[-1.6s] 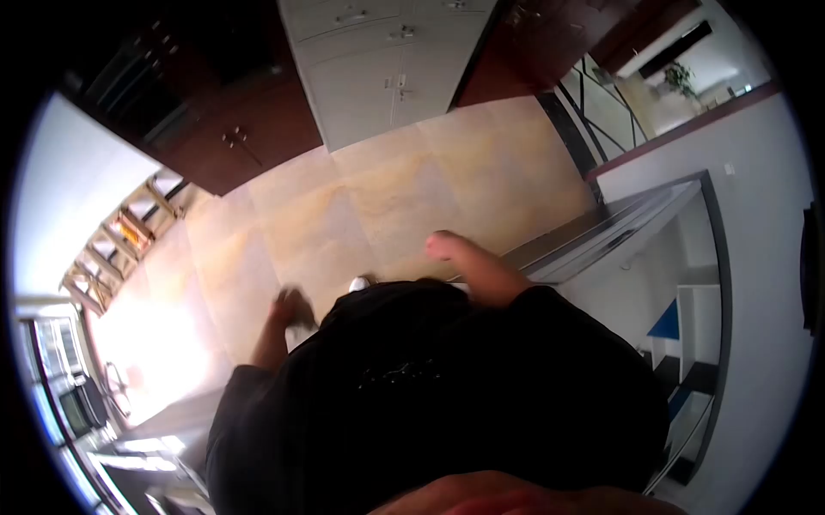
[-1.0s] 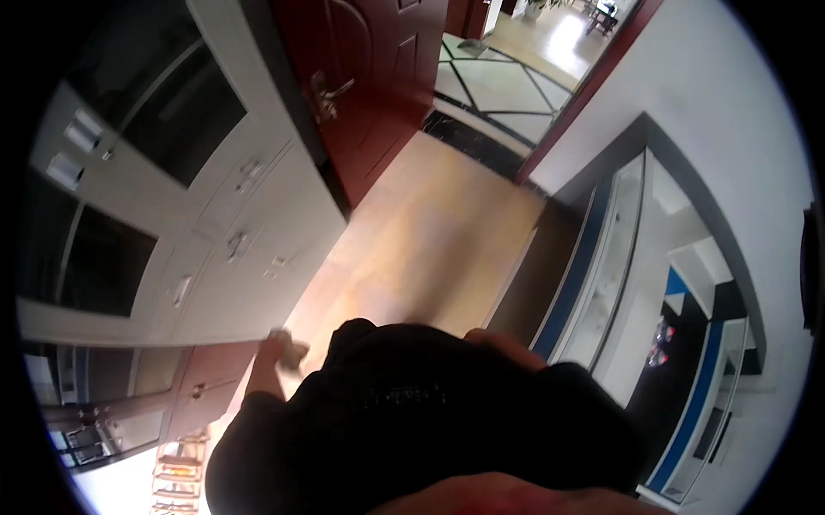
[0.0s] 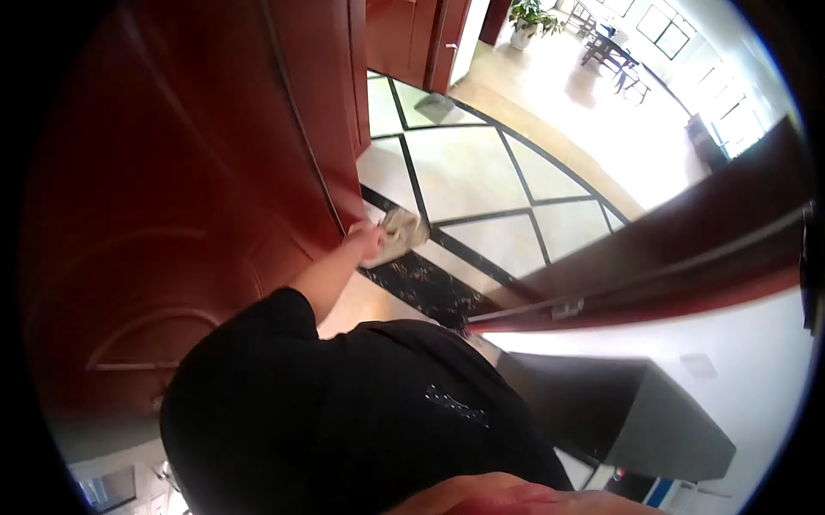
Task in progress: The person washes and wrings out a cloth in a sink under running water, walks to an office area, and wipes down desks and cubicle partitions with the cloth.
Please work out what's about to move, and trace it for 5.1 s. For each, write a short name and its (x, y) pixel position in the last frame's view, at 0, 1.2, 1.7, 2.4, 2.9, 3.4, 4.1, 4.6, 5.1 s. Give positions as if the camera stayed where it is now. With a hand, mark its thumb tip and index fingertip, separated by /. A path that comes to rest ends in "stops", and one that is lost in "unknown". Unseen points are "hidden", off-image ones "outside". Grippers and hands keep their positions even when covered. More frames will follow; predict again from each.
beige cleaning cloth: (397, 236) (429, 56) (374, 49) (294, 62) (239, 67) (168, 143) (90, 230) (81, 286) (64, 334)
left hand: (379, 246)/(380, 241) (421, 50)/(418, 53) (361, 47)/(363, 49) (285, 61)/(286, 67) (226, 76)/(226, 73) (168, 138)/(171, 144) (91, 227)/(93, 235) (80, 282)/(84, 287) (62, 330)/(66, 336)
right hand: (473, 388)/(473, 391) (502, 87)/(503, 93) (430, 21)/(429, 22) (322, 11)/(323, 12) (262, 43)/(264, 45) (174, 100)/(176, 101) (82, 177)/(84, 178) (58, 248)/(60, 248) (69, 265)/(71, 263)

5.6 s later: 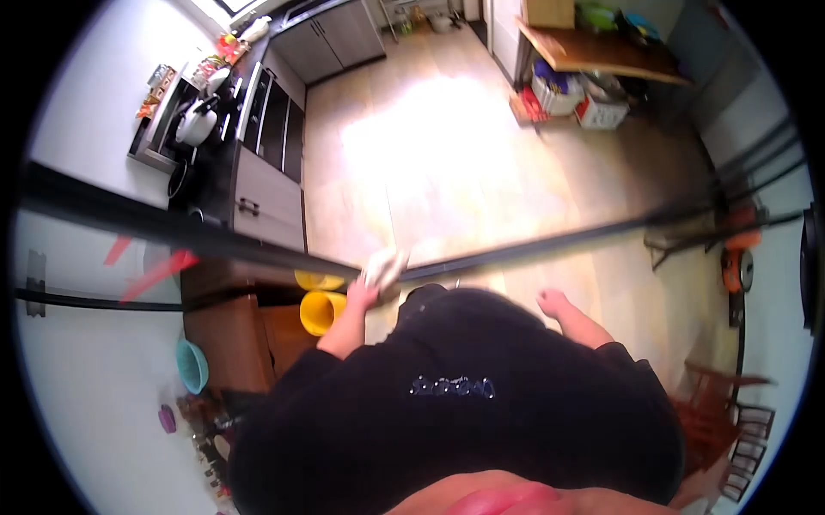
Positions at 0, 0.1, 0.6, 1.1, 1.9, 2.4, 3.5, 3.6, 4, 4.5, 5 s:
beige cleaning cloth: (384, 270) (359, 290) (339, 145) (315, 64) (294, 35) (278, 41) (284, 6) (293, 8) (302, 10) stops
left hand: (378, 289)/(370, 279) (372, 299)/(369, 295) (343, 141)/(340, 145) (312, 70)/(304, 77) (292, 35)/(289, 41) (278, 40)/(277, 40) (280, 6)/(284, 7) (287, 4)/(291, 5) (296, 8)/(300, 9) stops
right hand: (537, 306)/(541, 305) (508, 212)/(511, 215) (470, 122)/(476, 126) (422, 50)/(427, 52) (342, 11)/(344, 12) outside (305, 1)/(303, 6) (302, 2)/(297, 9) (304, 5)/(305, 9) (307, 8)/(307, 10) (309, 10)/(312, 12)

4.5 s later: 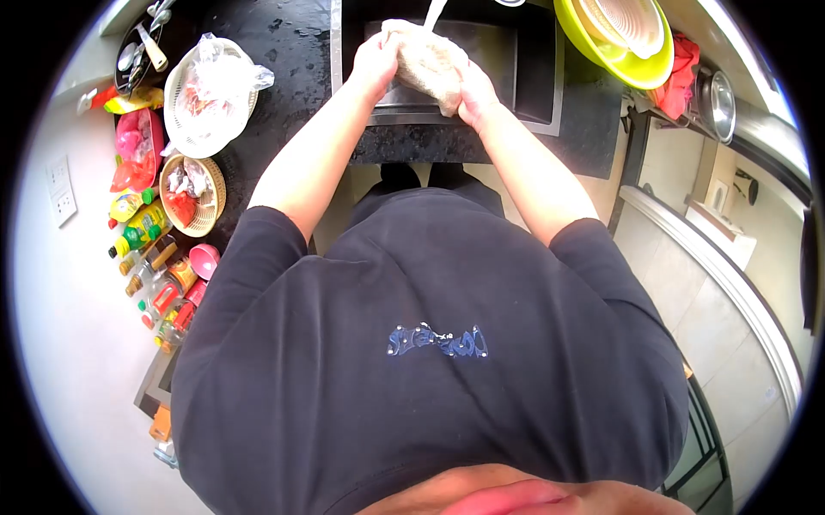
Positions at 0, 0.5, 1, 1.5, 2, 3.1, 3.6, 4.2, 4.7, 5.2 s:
beige cleaning cloth: (427, 62) (416, 55) (433, 42) (428, 56) (424, 56) (385, 61) (381, 72) (449, 64) (516, 66) (513, 73)
left hand: (397, 34)/(405, 34) (384, 22)/(391, 17) (429, 34)/(437, 30) (420, 78)/(434, 65) (394, 59)/(405, 56) (353, 50)/(349, 30) (358, 60)/(355, 44) (436, 53)/(458, 48) (496, 87)/(506, 36) (494, 71)/(509, 51)
right hand: (453, 57)/(444, 54) (455, 62)/(454, 61) (457, 16)/(437, 20) (422, 43)/(414, 51) (450, 51)/(431, 39) (449, 27)/(415, 25) (413, 52)/(396, 53) (447, 67)/(447, 66) (524, 61)/(514, 58) (509, 94)/(487, 79)

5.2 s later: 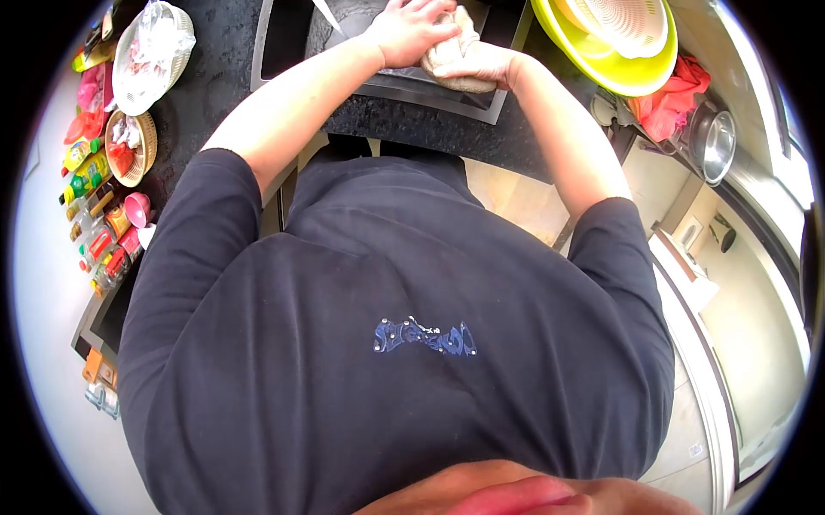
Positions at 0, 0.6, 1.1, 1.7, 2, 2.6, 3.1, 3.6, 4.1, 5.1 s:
beige cleaning cloth: (456, 49) (432, 38) (443, 43) (439, 52) (431, 43) (437, 63) (495, 126) (230, 124) (177, 235) (213, 38)
left hand: (433, 44)/(458, 23) (425, 45)/(427, 38) (440, 54)/(449, 41) (423, 35)/(438, 21) (409, 43)/(413, 36) (443, 58)/(441, 65) (294, 122)/(296, 101) (241, 229)/(241, 214) (256, 288)/(252, 277) (258, 243)/(257, 232)
right hand: (437, 73)/(426, 52) (447, 24)/(447, 24) (453, 39)/(455, 19) (438, 66)/(430, 59) (437, 51)/(444, 30) (459, 67)/(446, 31) (472, 141)/(509, 117) (242, 144)/(225, 113) (193, 237)/(180, 238) (190, 53)/(201, 27)

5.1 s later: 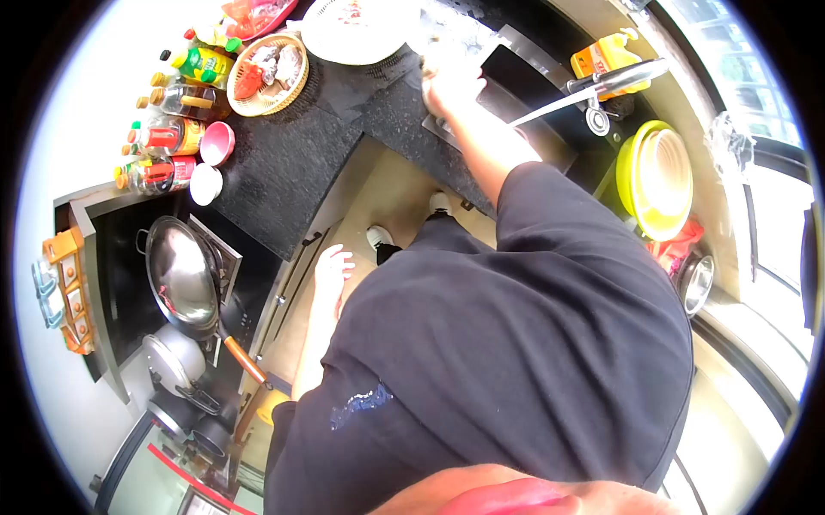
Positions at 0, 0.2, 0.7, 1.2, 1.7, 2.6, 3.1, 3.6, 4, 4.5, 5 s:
beige cleaning cloth: (446, 64) (472, 18) (443, 31) (429, 100) (486, 29) (518, 116) (522, 119) (517, 128) (516, 136) (536, 142) (524, 142)
left hand: (340, 255)/(340, 245) (338, 265)/(338, 257) (357, 263)/(357, 257) (426, 130)/(422, 99) (487, 42)/(500, 21) (518, 109)/(522, 102) (512, 111)/(522, 116) (513, 111)/(520, 119) (507, 103)/(515, 112) (504, 99)/(521, 107) (498, 103)/(500, 100)
right hand: (426, 58)/(440, 48) (457, 13)/(481, 7) (426, 27)/(444, 20) (447, 116)/(453, 99) (550, 307)/(552, 303) (537, 248)/(535, 243) (537, 129)/(535, 142) (535, 134)/(522, 136) (537, 152)/(532, 144) (562, 164)/(558, 155) (568, 167)/(564, 157)

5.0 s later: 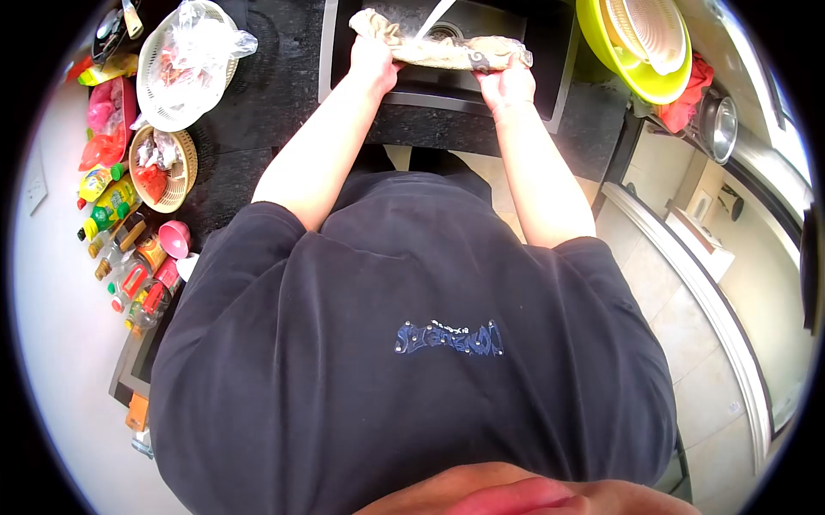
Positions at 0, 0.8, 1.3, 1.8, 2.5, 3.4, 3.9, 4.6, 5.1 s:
beige cleaning cloth: (441, 49) (421, 37) (423, 41) (417, 34) (418, 53) (484, 45) (477, 39) (458, 55) (442, 40)
left hand: (382, 27)/(384, 19) (401, 25)/(422, 19) (406, 25)/(428, 17) (419, 30)/(431, 26) (417, 38)/(411, 29) (466, 9)/(475, 13) (463, 3)/(491, 17) (443, 42)/(477, 23) (423, 30)/(427, 24)
right hand: (513, 52)/(504, 40) (442, 30)/(430, 23) (437, 27)/(424, 23) (418, 35)/(409, 26) outside (542, 28)/(484, 25) (456, 63)/(451, 49) (456, 53)/(426, 59) (439, 57)/(439, 40)

